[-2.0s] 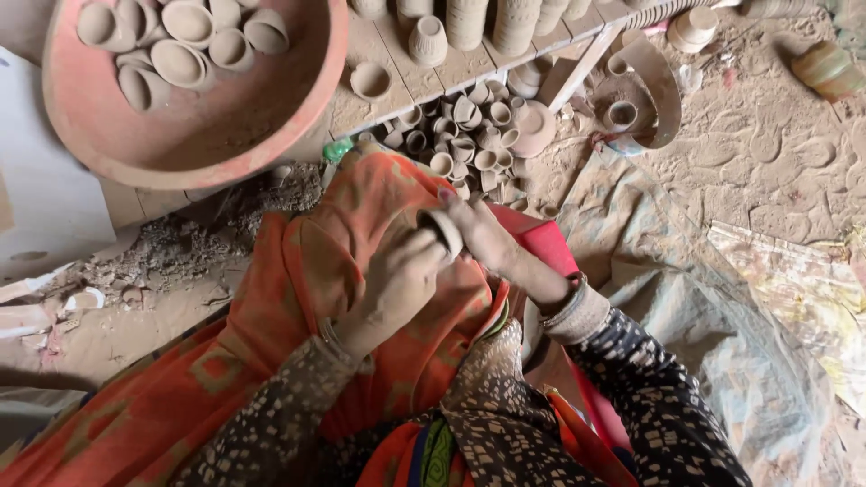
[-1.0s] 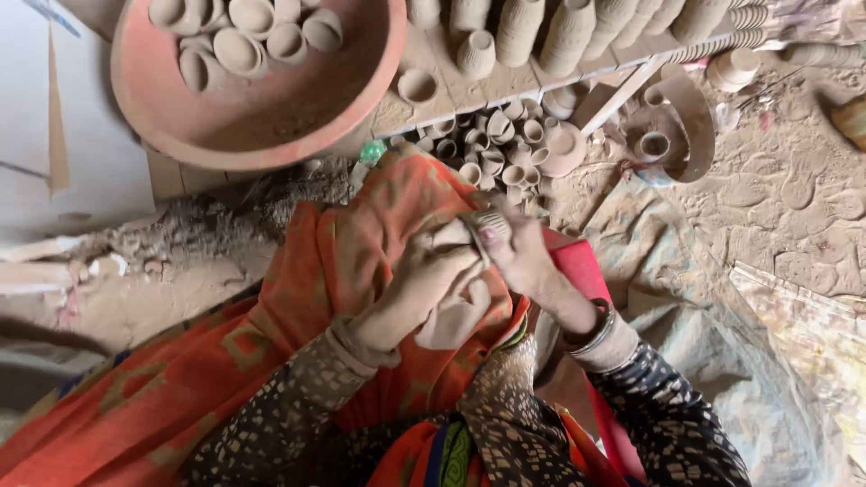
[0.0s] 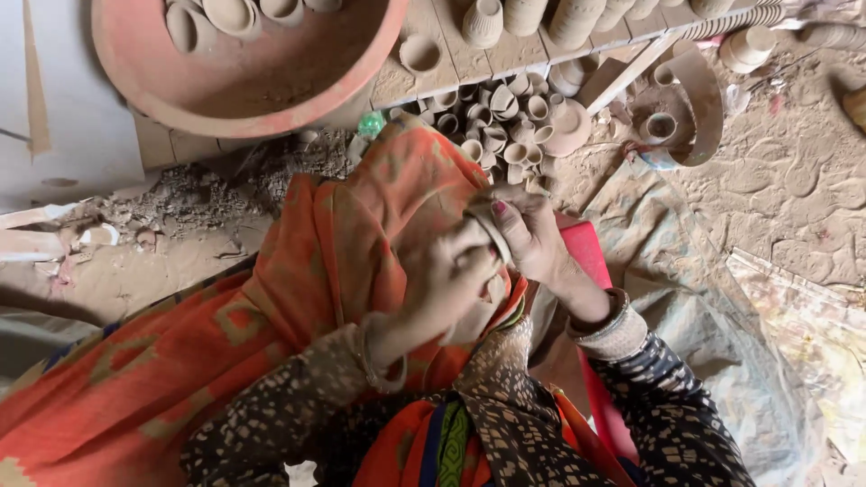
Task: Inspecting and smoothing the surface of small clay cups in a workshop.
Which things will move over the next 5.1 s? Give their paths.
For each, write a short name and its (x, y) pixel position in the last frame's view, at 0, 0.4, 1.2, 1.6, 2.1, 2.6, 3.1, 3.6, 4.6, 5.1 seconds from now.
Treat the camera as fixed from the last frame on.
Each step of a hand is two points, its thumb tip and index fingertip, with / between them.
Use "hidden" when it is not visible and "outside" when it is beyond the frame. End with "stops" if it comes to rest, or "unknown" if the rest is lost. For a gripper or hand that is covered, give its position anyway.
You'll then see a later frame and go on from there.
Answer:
small patterned clay cup: (492, 227) (497, 226) (468, 231) (479, 230) (476, 238) (517, 205) (512, 210) (507, 198) (526, 207) (517, 193)
clay-stained smoothing cloth: (472, 308) (471, 308) (460, 233) (467, 233) (451, 305) (452, 183) (428, 191) (446, 214) (395, 184) (412, 186)
left hand: (488, 253)/(495, 245) (485, 255)/(497, 249) (474, 250)/(477, 245) (480, 252)/(483, 245) (473, 250)/(483, 246) (442, 209)/(463, 182) (419, 203)/(435, 180) (413, 173)/(440, 155) (365, 159)/(391, 141) (388, 173)/(409, 150)
right hand: (493, 204)/(473, 206) (499, 207)/(478, 209) (485, 198)/(477, 235) (491, 210)/(478, 206) (489, 196)/(474, 227) (540, 172)/(496, 187) (543, 171)/(494, 186) (484, 210)/(485, 180) (544, 158)/(496, 180) (542, 163)/(496, 171)

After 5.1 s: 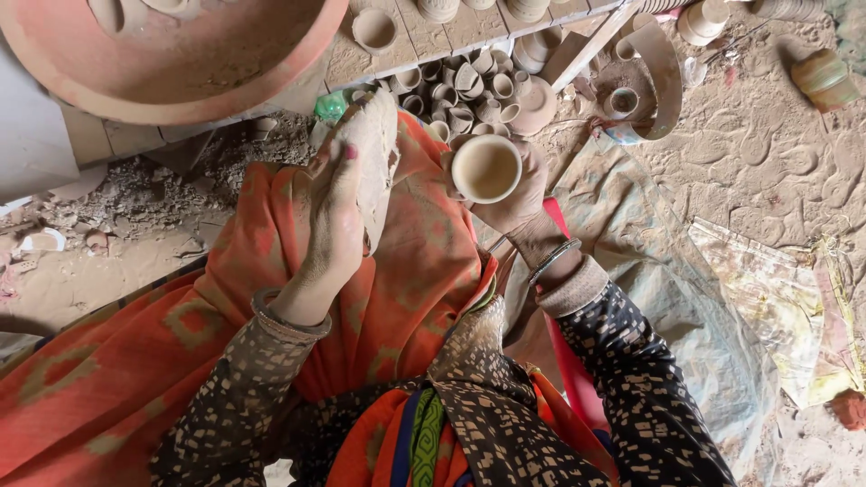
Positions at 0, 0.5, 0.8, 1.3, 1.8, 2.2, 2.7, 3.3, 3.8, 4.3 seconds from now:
small patterned clay cup: (486, 169) (464, 160) (475, 180) (466, 200) (459, 210) (459, 209) (451, 188) (462, 170) (478, 159) (494, 176)
clay-stained smoothing cloth: (375, 162) (399, 152) (429, 153) (408, 167) (409, 142) (401, 170) (379, 128) (367, 126) (376, 128) (402, 145)
left hand: (347, 149)/(370, 124) (398, 168)/(406, 133) (427, 189)/(432, 139) (463, 213)/(465, 163) (412, 173)/(410, 127) (459, 216)/(463, 164) (382, 150)/(381, 109) (367, 146)/(374, 109) (376, 150)/(386, 115) (400, 167)/(407, 124)
right hand: (511, 137)/(464, 146) (504, 148)/(473, 128) (502, 148)/(462, 144) (467, 176)/(457, 168) (462, 184)/(448, 183) (455, 193)/(456, 175) (485, 153)/(448, 157) (502, 146)/(460, 153) (519, 127)/(463, 142) (516, 139)/(467, 154)

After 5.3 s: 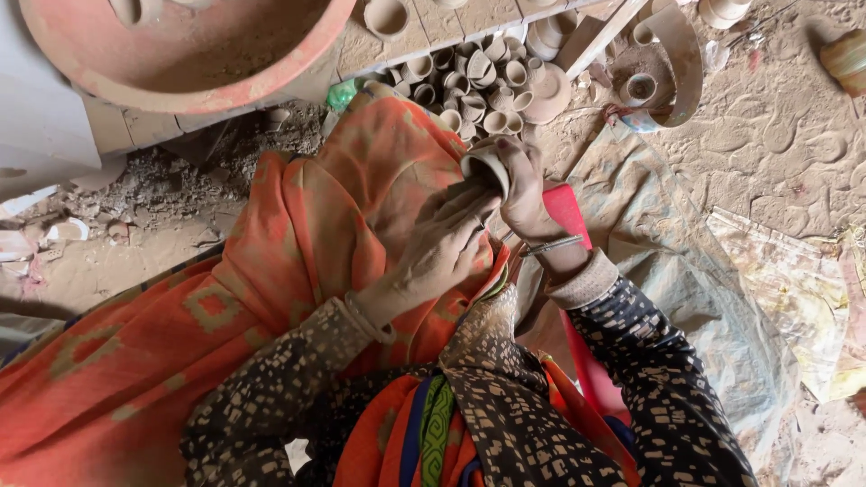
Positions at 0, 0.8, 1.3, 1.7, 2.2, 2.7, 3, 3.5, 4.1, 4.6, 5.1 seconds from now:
small patterned clay cup: (487, 172) (505, 163) (512, 150) (460, 151) (470, 147) (461, 150) (469, 144) (471, 164) (455, 181) (419, 222) (447, 187)
clay-stained smoothing cloth: (453, 200) (442, 202) (402, 178) (430, 197) (425, 191) (424, 176) (420, 148) (424, 162) (427, 186) (397, 204) (370, 170)
left hand: (479, 229)/(490, 194) (448, 182)/(466, 165) (383, 151)/(400, 129) (416, 162)/(432, 153) (411, 153)/(428, 122) (416, 152)/(432, 117) (416, 158)/(430, 117) (436, 181)/(433, 134) (434, 190)/(418, 144) (378, 160)/(378, 126) (378, 202)/(377, 138)
right hand: (500, 148)/(480, 149) (524, 136)/(499, 135) (525, 127)/(482, 127) (497, 139)/(476, 122) (510, 137)/(479, 126) (484, 173)/(466, 141) (494, 164)/(483, 140) (474, 192)/(470, 169) (454, 217)/(450, 210) (439, 243)/(432, 228) (470, 210)/(460, 180)

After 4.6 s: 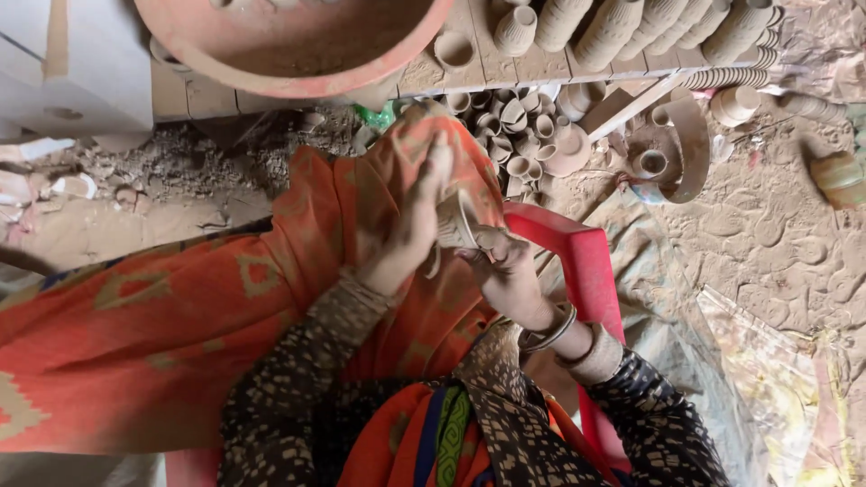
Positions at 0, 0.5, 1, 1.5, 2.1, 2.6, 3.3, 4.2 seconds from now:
small patterned clay cup: (456, 222) (493, 194) (504, 210) (497, 197) (511, 189) (483, 207) (445, 246) (572, 206)
clay-stained smoothing cloth: (436, 203) (439, 159) (449, 194) (432, 189) (444, 202) (449, 221) (443, 199) (416, 37)
left hand: (432, 157)/(433, 128) (441, 188)/(449, 133) (493, 212)/(492, 162) (421, 166)/(440, 138) (499, 237)/(503, 192) (435, 182)/(469, 167) (427, 182)/(451, 174) outside
right hand: (470, 246)/(467, 229) (509, 219)/(504, 191) (498, 228)/(489, 217) (522, 222)/(506, 187) (519, 211)/(509, 193) (494, 241)/(491, 220) (470, 269)/(453, 257) (612, 167)/(550, 168)

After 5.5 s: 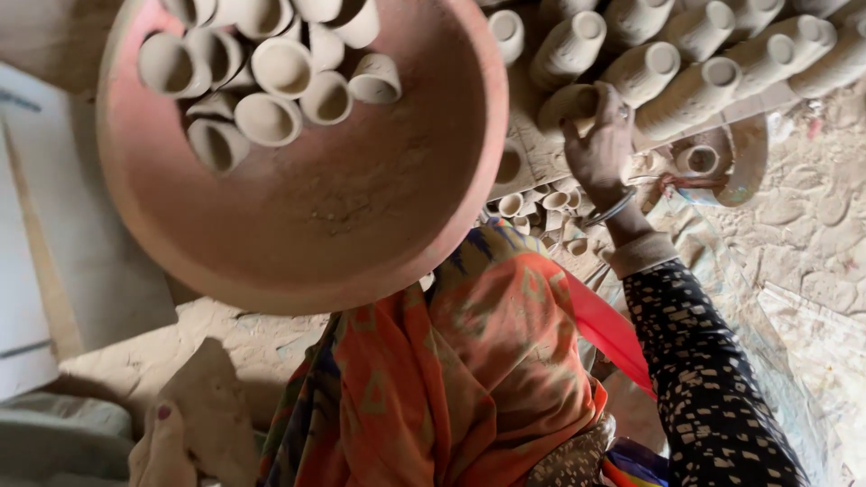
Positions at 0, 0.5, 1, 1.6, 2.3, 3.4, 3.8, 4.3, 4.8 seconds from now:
clay-stained smoothing cloth: (210, 406) (229, 401) (252, 394) (302, 216) (423, 259) (458, 278) (472, 284) (470, 288) (479, 289)
small patterned clay cup: (375, 78) (375, 78) (357, 58) (437, 174) (569, 242) (564, 264) (569, 183) (572, 169) (577, 194)
right hand: (563, 124)/(597, 82) (497, 59)/(523, 18) (341, 22)/(346, 33) (482, 135)/(505, 174) (587, 183)/(530, 247) (594, 206)/(526, 251) (627, 166)/(566, 134) (611, 160)/(553, 136) (616, 169)/(558, 156)

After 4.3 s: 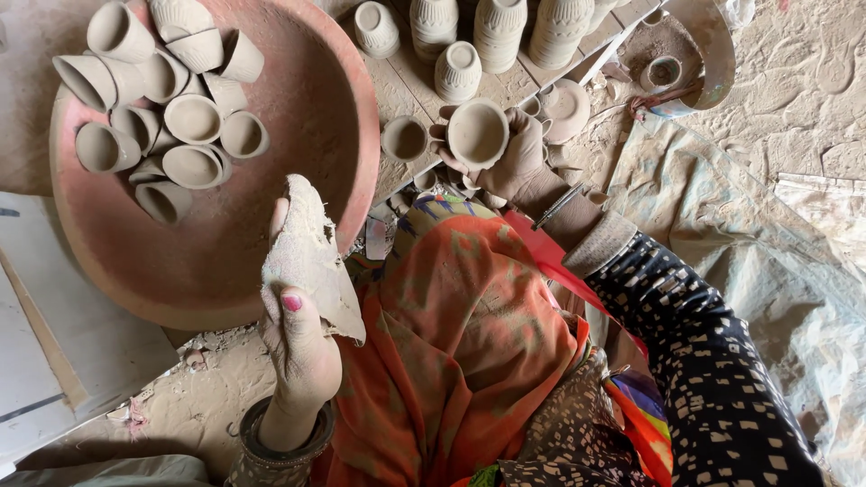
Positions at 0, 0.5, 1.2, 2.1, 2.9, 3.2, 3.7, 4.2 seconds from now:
clay-stained smoothing cloth: (311, 260) (317, 258) (314, 255) (311, 248) (139, 247) (146, 247) (167, 248) (337, 241)
small patterned clay cup: (478, 133) (471, 154) (485, 133) (458, 111) (422, 122) (403, 128) stops
small patterned clay cup: (244, 134) (244, 134) (244, 134) (244, 134) (244, 134) (244, 134) (289, 202) (371, 215)
left hand: (287, 296)/(279, 205) (293, 296)/(288, 205) (294, 293)/(294, 207) (308, 277)/(314, 218) (77, 262)/(83, 224) (43, 275)/(81, 219) (86, 263)/(113, 217) (281, 220)/(333, 175)
right hand: (503, 112)/(446, 109) (489, 121)/(435, 127) (479, 125)/(482, 105) (464, 118)/(475, 110) (372, 97)/(365, 107) (289, 184)/(282, 160) (296, 188)/(299, 187) (397, 183)/(374, 193)

